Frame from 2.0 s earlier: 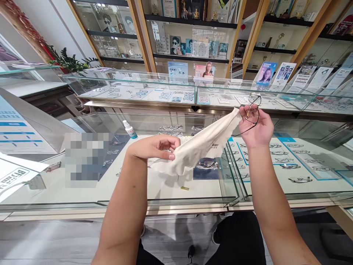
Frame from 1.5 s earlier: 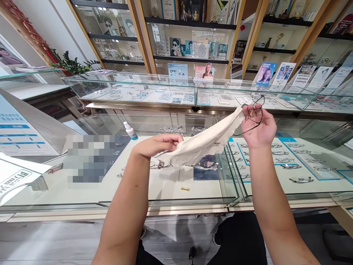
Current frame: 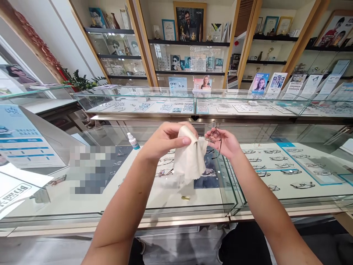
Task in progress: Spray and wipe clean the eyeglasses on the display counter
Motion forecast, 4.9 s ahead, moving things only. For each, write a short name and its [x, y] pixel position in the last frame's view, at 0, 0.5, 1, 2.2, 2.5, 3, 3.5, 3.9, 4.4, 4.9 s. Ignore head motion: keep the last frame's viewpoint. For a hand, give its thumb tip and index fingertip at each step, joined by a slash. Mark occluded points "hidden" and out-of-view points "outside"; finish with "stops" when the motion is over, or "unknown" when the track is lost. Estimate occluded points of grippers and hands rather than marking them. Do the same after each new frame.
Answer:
cream cleaning cloth: [190, 156] [184, 140] [188, 141] [200, 140] [200, 137] [201, 141] [202, 146] [204, 152] [205, 152] [200, 144]
thin black-rimmed eyeglasses: [214, 138] [212, 139] [203, 141] [212, 132] [212, 133] [210, 133] [210, 131] [209, 131] [207, 131] [206, 131]
left hand: [192, 140]/[191, 144] [188, 127]/[183, 131] [189, 133]/[186, 135] [198, 141]/[199, 140] [200, 141]/[198, 137] [202, 138]/[203, 141] [206, 139]/[199, 140] [208, 139]/[205, 143] [210, 143]/[208, 147] [207, 144]/[207, 144]
right hand: [216, 130]/[214, 129] [215, 130]/[211, 132] [205, 138]/[200, 140] [209, 132]/[206, 132] [209, 132]/[205, 132] [205, 134]/[202, 133] [205, 136]/[200, 135] [206, 136]/[202, 139] [205, 136]/[201, 138] [200, 139]/[200, 136]

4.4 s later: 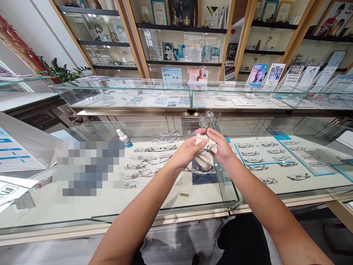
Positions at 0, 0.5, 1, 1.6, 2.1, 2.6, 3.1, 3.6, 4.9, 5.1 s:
cream cleaning cloth: [205, 150] [199, 140] [202, 140] [203, 140] [204, 148] [200, 150] [205, 150] [202, 154] [198, 143] [197, 141]
thin black-rimmed eyeglasses: [207, 127] [206, 127] [208, 127] [210, 126] [206, 127] [205, 129] [206, 129] [205, 129] [200, 138] [200, 138]
left hand: [211, 140]/[208, 143] [206, 141]/[206, 140] [208, 140]/[199, 137] [210, 139]/[203, 130] [213, 144]/[208, 142] [204, 134]/[204, 141] [213, 145]/[210, 142] [201, 132]/[206, 139] [199, 133]/[199, 135] [200, 133]/[198, 134]
right hand: [205, 132]/[200, 134] [199, 135]/[198, 132] [207, 130]/[203, 132] [209, 129]/[203, 127] [205, 130]/[199, 131] [204, 131]/[194, 132] [206, 129]/[206, 133] [204, 131]/[203, 135] [201, 136]/[203, 142] [201, 135]/[204, 142]

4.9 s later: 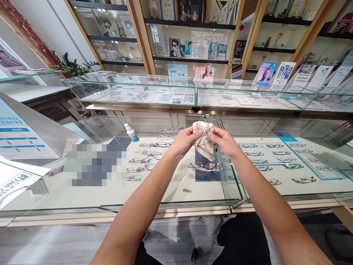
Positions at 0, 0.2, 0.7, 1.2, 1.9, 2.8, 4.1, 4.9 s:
cream cleaning cloth: [204, 140] [203, 138] [203, 132] [205, 131] [201, 131] [201, 134] [203, 133] [206, 134]
left hand: [206, 129]/[204, 132] [206, 130]/[204, 131] [209, 134]/[205, 126] [211, 135]/[207, 129] [206, 128]/[203, 132] [204, 127]/[202, 130] [209, 135]/[204, 129] [210, 135]/[205, 129]
right hand: [208, 132]/[209, 139] [208, 132]/[209, 139] [207, 133]/[209, 140] [208, 133]/[209, 139] [202, 139]/[201, 143] [202, 139]/[202, 143] [205, 134]/[205, 142] [208, 134]/[207, 141]

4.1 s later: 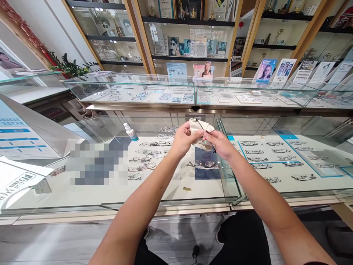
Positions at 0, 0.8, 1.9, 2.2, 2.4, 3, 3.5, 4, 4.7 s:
cream cleaning cloth: [201, 132] [203, 132] [112, 159] [95, 172] [95, 168] stops
thin black-rimmed eyeglasses: [204, 134] [205, 133] [208, 130] [211, 129] [211, 129] [221, 127] [209, 113] [196, 69] [202, 71]
left hand: [207, 133]/[202, 128] [207, 134]/[203, 127] [101, 147]/[101, 153] [101, 147]/[89, 151] [145, 129]/[141, 125] [216, 129]/[222, 113] [208, 123]/[207, 100] [189, 81]/[163, 48] [199, 90]/[170, 53]
right hand: [203, 133]/[204, 141] [206, 132]/[206, 140] [214, 129]/[213, 133] [215, 127]/[214, 132] [215, 128]/[215, 132] [222, 127]/[223, 132] [217, 111]/[216, 118] [218, 93]/[231, 61] [221, 86]/[231, 60]

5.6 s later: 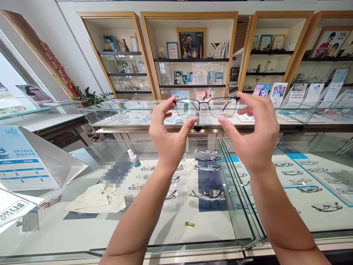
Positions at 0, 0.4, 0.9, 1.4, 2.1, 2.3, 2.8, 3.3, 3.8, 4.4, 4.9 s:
left hand: [198, 118]/[176, 97] [197, 117]/[177, 97] [198, 117]/[176, 99] [200, 121]/[176, 101] [204, 124]/[179, 102] [205, 124]/[180, 101] [201, 123]/[176, 99] [199, 127]/[173, 99] [197, 126]/[172, 99] [203, 131]/[176, 98] [202, 133]/[176, 99]
right hand: [224, 119]/[234, 94] [223, 120]/[231, 93] [223, 120]/[229, 94] [226, 118]/[229, 98] [229, 113]/[226, 104] [229, 113]/[227, 105] [241, 110]/[234, 100] [243, 109]/[238, 102] [243, 113]/[236, 102] [243, 109]/[237, 107] [242, 109]/[234, 108]

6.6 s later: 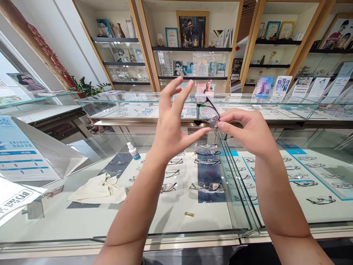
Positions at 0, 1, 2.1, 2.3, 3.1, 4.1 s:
thin black-rimmed eyeglasses: [208, 113] [211, 125] [215, 169] [215, 170] [211, 172] [211, 172]
dark-framed eyeglasses: [207, 162] [207, 162] [207, 162] [207, 162] [215, 160] [206, 116]
left hand: [212, 128]/[202, 94] [206, 127]/[205, 130] [205, 168]/[207, 171] [204, 170]/[207, 171] [213, 160]/[212, 158] [207, 116]/[199, 123]
right hand: [218, 123]/[218, 127] [221, 122]/[216, 120] [224, 128]/[221, 131] [222, 129]/[220, 131] [219, 131]/[219, 133] [217, 126]/[224, 130]

